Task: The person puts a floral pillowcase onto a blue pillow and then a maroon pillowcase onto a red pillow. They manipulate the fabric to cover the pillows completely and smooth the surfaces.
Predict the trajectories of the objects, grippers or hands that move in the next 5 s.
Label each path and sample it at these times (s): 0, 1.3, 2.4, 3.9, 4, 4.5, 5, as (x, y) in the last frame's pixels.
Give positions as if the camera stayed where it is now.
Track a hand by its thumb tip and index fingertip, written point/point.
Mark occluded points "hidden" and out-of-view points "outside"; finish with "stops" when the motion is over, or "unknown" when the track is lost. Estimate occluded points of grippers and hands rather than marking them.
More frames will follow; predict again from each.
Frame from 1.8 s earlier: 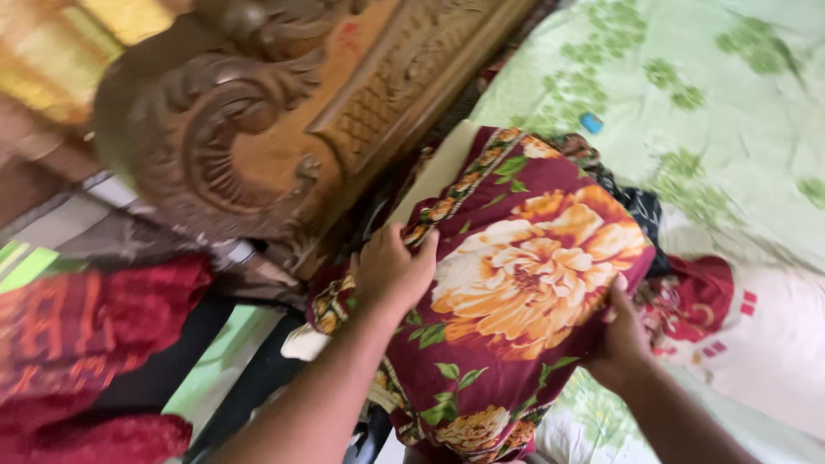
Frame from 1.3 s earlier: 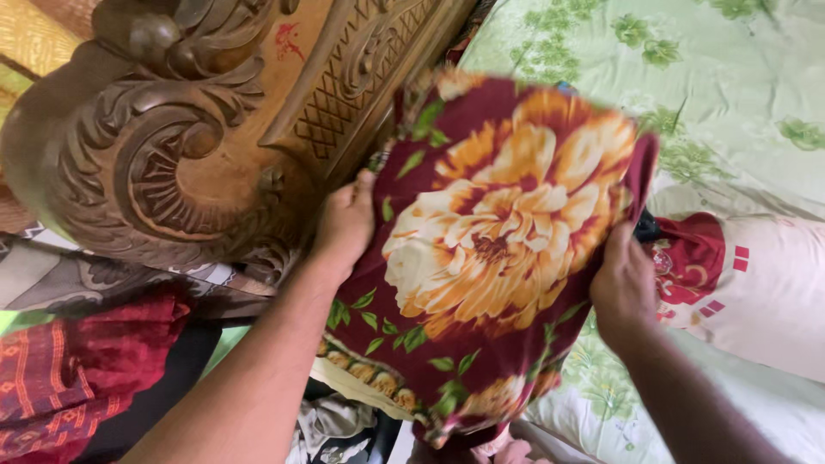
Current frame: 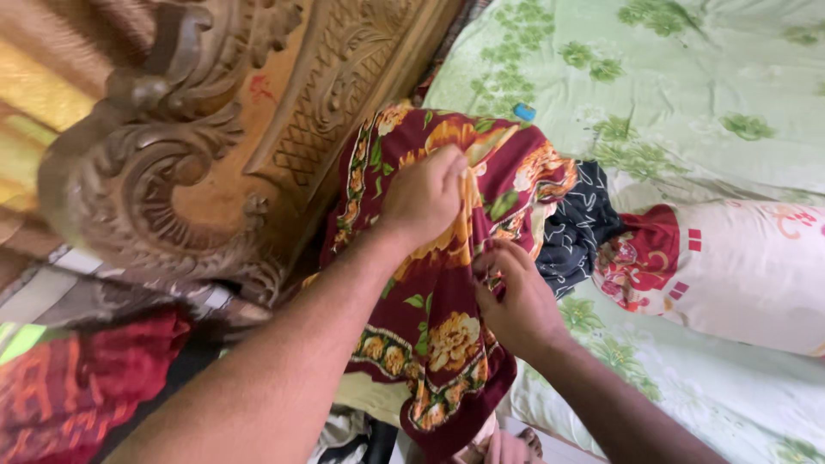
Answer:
maroon floral pillowcase with pillow: (445, 264) (393, 267) (407, 245) (430, 251) (415, 239) stops
left hand: (458, 157)/(458, 170) (487, 156)/(476, 151) (422, 24)/(418, 32) (376, 62)/(361, 66) (371, 80)/(361, 84) (386, 103)/(356, 104) (388, 110)/(372, 109)
right hand: (475, 286)/(479, 260) (520, 169)/(497, 170) (484, 221)/(453, 243) (546, 391)/(534, 369) (530, 364)/(517, 339) (469, 255)/(468, 247) (502, 241)/(517, 254)

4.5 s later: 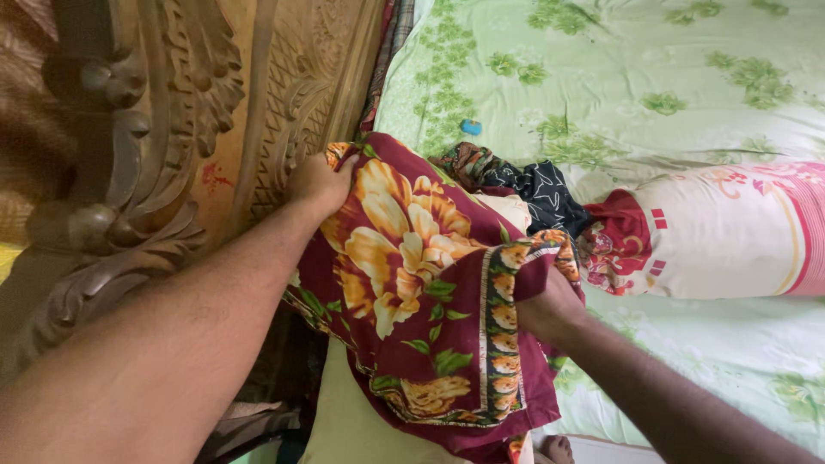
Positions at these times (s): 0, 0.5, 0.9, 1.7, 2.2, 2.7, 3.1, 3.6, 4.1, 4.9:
maroon floral pillowcase with pillow: (425, 294) (424, 290) (425, 290) (434, 282) (425, 282) (440, 306) (441, 307) (441, 297) stops
left hand: (357, 159)/(323, 165) (362, 166)/(342, 168) (359, 170)/(340, 168) (351, 140)/(341, 156) (309, 105)/(307, 128) (437, 211)/(434, 215) (442, 213)/(438, 216) (533, 288)/(528, 286) (323, 291)/(320, 299) (399, 309)/(364, 283)
right hand: (493, 293)/(487, 283) (511, 267)/(526, 274) (521, 273)/(532, 271) (516, 291)/(513, 282) unknown

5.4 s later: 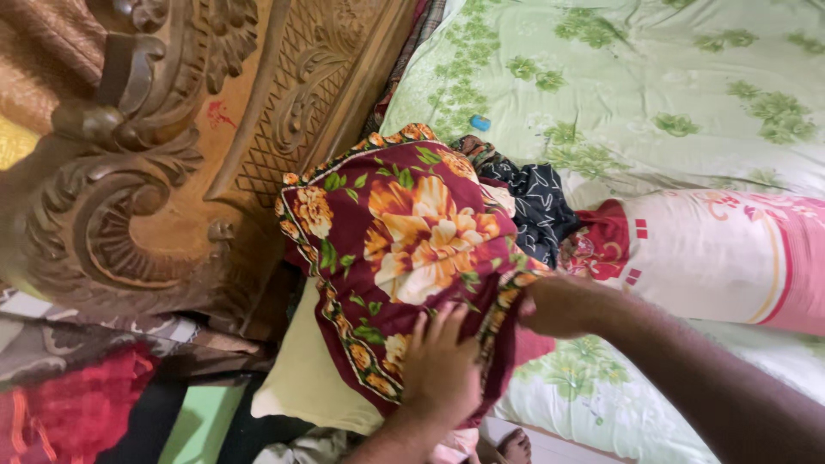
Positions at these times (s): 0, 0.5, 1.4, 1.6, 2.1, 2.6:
maroon floral pillowcase with pillow: (412, 264) (435, 277) (443, 297) (442, 300) (429, 291) (401, 276)
left hand: (487, 370)/(478, 350) (463, 367)/(456, 367) (415, 385)/(398, 395) (408, 375)/(366, 365) (405, 327)/(386, 322) (338, 258)/(340, 252)
right hand: (517, 313)/(526, 313) (533, 362)/(537, 297) (597, 390)/(614, 388) (570, 334)/(572, 311) (495, 303)/(507, 318) (454, 309)/(461, 309)

